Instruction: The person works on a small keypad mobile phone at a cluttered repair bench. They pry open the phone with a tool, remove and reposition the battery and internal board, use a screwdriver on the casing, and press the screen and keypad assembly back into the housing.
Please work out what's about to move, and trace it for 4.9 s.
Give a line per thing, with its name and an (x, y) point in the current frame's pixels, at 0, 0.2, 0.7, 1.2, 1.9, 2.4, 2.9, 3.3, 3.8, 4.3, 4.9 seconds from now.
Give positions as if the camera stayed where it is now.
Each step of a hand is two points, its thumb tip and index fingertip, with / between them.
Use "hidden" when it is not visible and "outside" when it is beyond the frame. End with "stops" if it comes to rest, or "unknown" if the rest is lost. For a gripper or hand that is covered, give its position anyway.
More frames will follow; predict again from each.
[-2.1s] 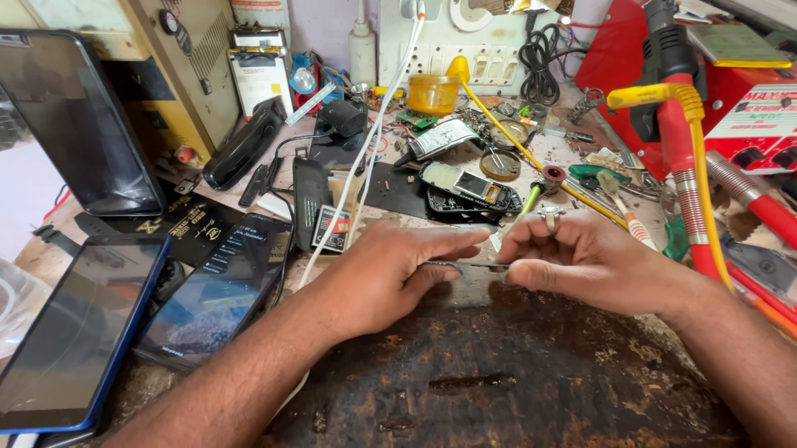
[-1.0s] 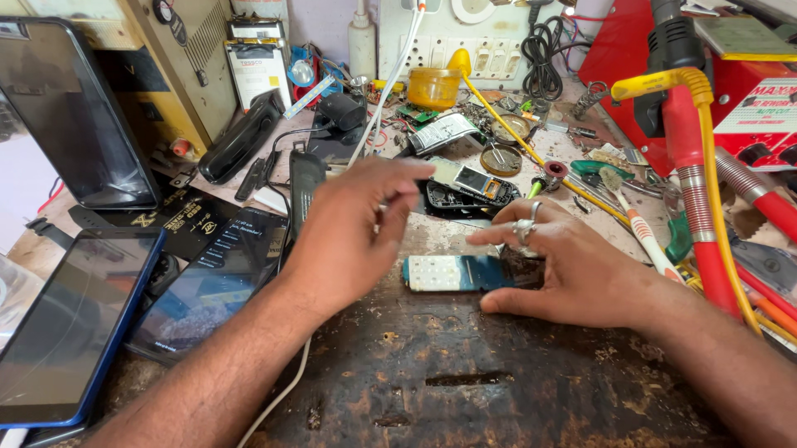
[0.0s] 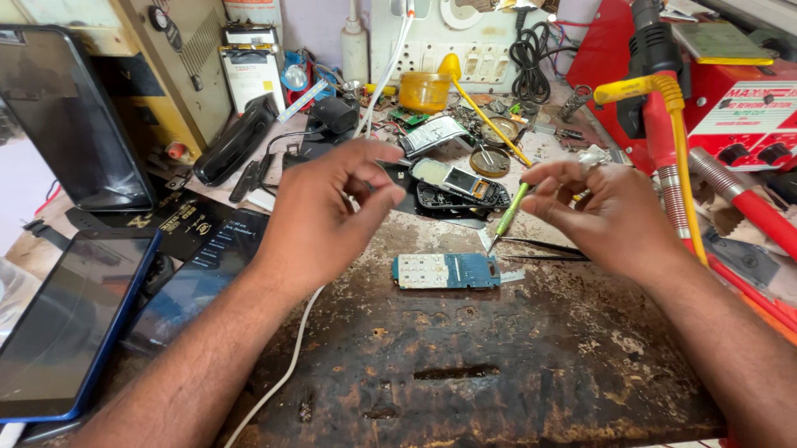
small LCD screen with orange ribbon: (464, 182) (464, 182) (462, 177) (468, 177) (433, 202) (438, 228) (434, 233) (434, 228) (442, 226) (446, 224) (449, 224)
phone inner frame with pale keypad plate: (440, 174) (440, 174) (441, 171) (441, 177) (435, 169) (429, 162) stops
left hand: (394, 192)/(395, 158) (422, 225)/(428, 190) (384, 193)/(399, 158) (401, 206)/(408, 165) (434, 215)/(441, 169) (429, 212)/(432, 209) (429, 209)/(429, 208) (434, 202)/(440, 196) (434, 208)/(436, 204) stops
right hand: (530, 204)/(531, 188) (537, 204)/(532, 196) (470, 183)/(476, 153) (468, 186)/(464, 160) (471, 194)/(469, 157) (462, 213)/(466, 184) (460, 215)/(463, 187) (459, 211)/(460, 186) (466, 204)/(466, 175) (462, 211)/(457, 170) (464, 211)/(461, 170)

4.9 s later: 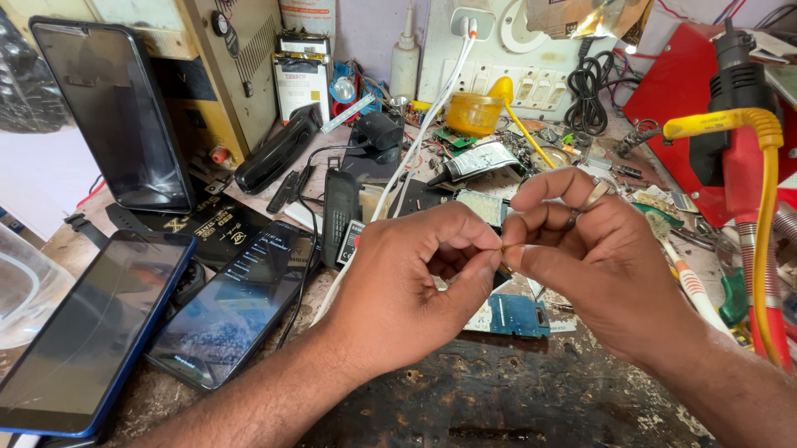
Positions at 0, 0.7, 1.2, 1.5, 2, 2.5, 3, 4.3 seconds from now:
small LCD screen with orange ribbon: (501, 276) (489, 272) (485, 261) (489, 261) (494, 248) (491, 239) (481, 233) (507, 216)
left hand: (490, 262)/(488, 254) (480, 247)/(480, 245) (472, 238)/(471, 216) (472, 240)/(477, 205) (475, 235)/(480, 201) (466, 218)/(472, 191) (473, 237)/(466, 208) (421, 194)/(424, 173)
right hand: (516, 259)/(517, 213) (521, 249)/(517, 183) (528, 244)/(525, 180) (529, 235)/(525, 181) (486, 277)/(495, 193) (504, 257)/(507, 191) (499, 250)/(496, 195) (443, 288)/(416, 260)

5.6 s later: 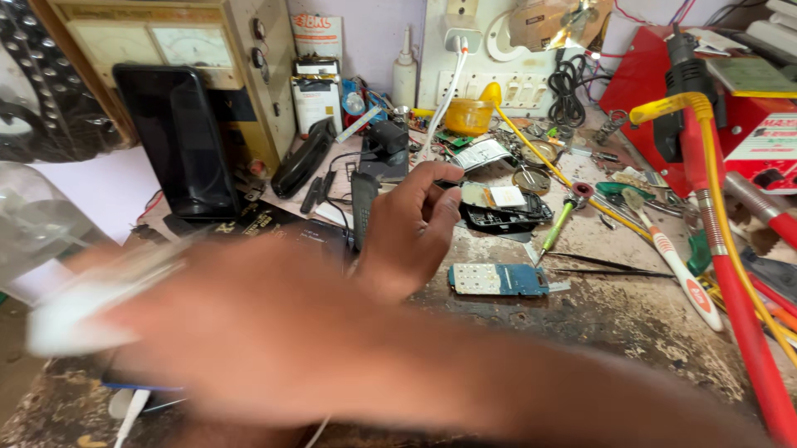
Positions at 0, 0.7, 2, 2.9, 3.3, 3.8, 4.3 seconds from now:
white and grey keypad phone: (100, 299) (497, 172) (513, 187) (509, 181) (492, 190) (495, 195) (475, 201)
white phone back cover: hidden (508, 172) (525, 183) (524, 175) (593, 162) hidden hidden
left hand: (454, 196)/(455, 177) (496, 162)/(509, 166) (547, 230)/(494, 144) (551, 228)/(487, 143) (510, 223)/(474, 136) (487, 174)/(505, 133) (480, 177)/(492, 172)
right hand: (171, 363)/(145, 348) (536, 189)/(519, 200) (544, 240)/(542, 197) (543, 235)/(531, 195) (629, 172)/(613, 138) (623, 219)/(636, 224) (563, 247)/(558, 231)

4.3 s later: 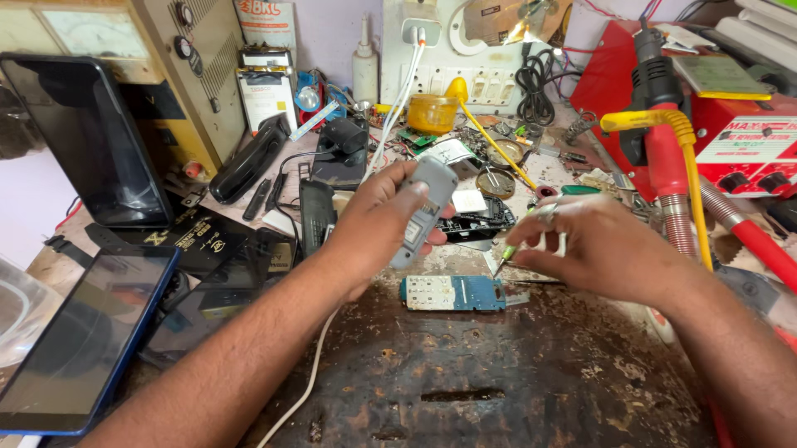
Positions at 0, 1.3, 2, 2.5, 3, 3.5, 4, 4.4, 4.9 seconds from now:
blue and white phone circuit board: (453, 294) (453, 294) (453, 294) (460, 242) (453, 245) stops
white and grey keypad phone: (421, 212) (467, 312) (461, 312) stops
green precision screwdriver: (511, 250) (512, 232) (509, 239) (517, 225) (520, 210) (483, 238) (474, 243) (460, 243) (473, 241)
left hand: (422, 186)/(439, 180) (470, 350)/(475, 283) (459, 357)/(463, 286) (458, 354)/(452, 285) (443, 348)/(446, 285) (441, 347)/(443, 286) (447, 343)/(449, 284) stops
right hand: (510, 263)/(508, 245) (529, 229)/(517, 222) (524, 241)/(520, 228) (539, 225)/(535, 210) (538, 208)/(539, 190) (509, 247)/(526, 202) (477, 269)/(519, 212) (483, 263)/(507, 208) (475, 270)/(513, 208)

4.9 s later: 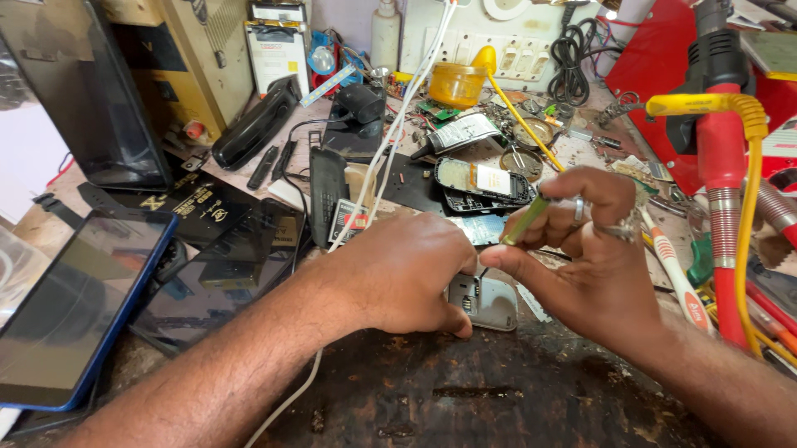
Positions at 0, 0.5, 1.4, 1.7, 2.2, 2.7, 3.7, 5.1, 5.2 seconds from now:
white and grey keypad phone: (478, 302) (478, 304) (481, 303) (480, 302) (479, 301) (464, 293) (462, 276) (457, 295) (458, 294)
green precision screwdriver: (522, 223) (519, 227) (502, 231) (514, 239) (522, 234) (537, 221) (522, 213) (510, 225) (518, 224)
left hand: (464, 338)/(467, 273) (460, 341)/(459, 280) (467, 341)/(468, 277) (467, 344)/(473, 270) (471, 343)/(473, 277) (453, 337)/(458, 271) (468, 315)/(452, 243) (446, 332)/(453, 267) (448, 333)/(450, 268)
right hand: (499, 257)/(550, 190) (511, 254)/(527, 203) (512, 265)/(523, 206) (505, 278)/(543, 206) (508, 267)/(541, 193) (534, 238)/(548, 192) (496, 239)/(529, 195) (502, 264)/(519, 193) (508, 252)/(532, 183)

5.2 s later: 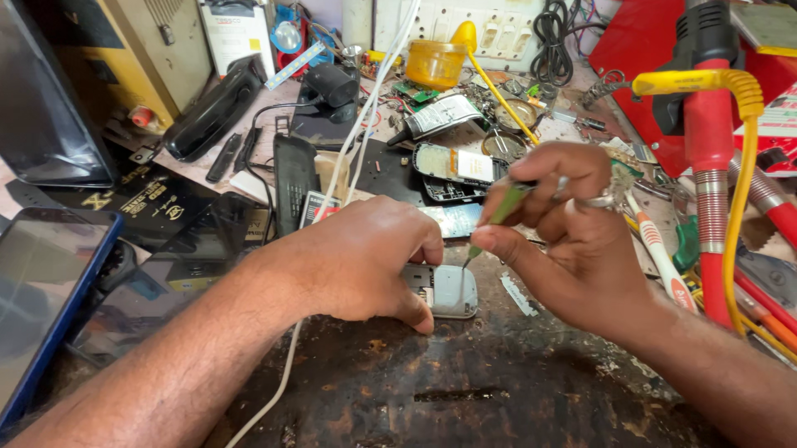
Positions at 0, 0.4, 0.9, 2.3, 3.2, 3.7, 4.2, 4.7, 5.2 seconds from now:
white and grey keypad phone: (437, 291) (437, 292) (436, 288) (426, 279) (428, 278) (428, 278) (464, 269) stops
green precision screwdriver: (498, 215) (491, 215) (520, 203) (505, 236) (491, 246) (483, 246) (593, 137) stops
left hand: (427, 333)/(428, 263) (425, 333)/(433, 264) (427, 325)/(432, 258) (413, 318)/(421, 250) (416, 317)/(422, 247) (410, 324)/(424, 249) (455, 280)/(436, 274) (480, 321)/(469, 233) (474, 317)/(465, 244)
right hand: (488, 245)/(513, 171) (486, 261)/(516, 172) (525, 226)/(568, 156) (486, 259)/(521, 189) (492, 279)/(494, 230) (483, 297)/(495, 216) (587, 161)/(664, 73) (588, 154)/(666, 61) (587, 155)/(661, 59)

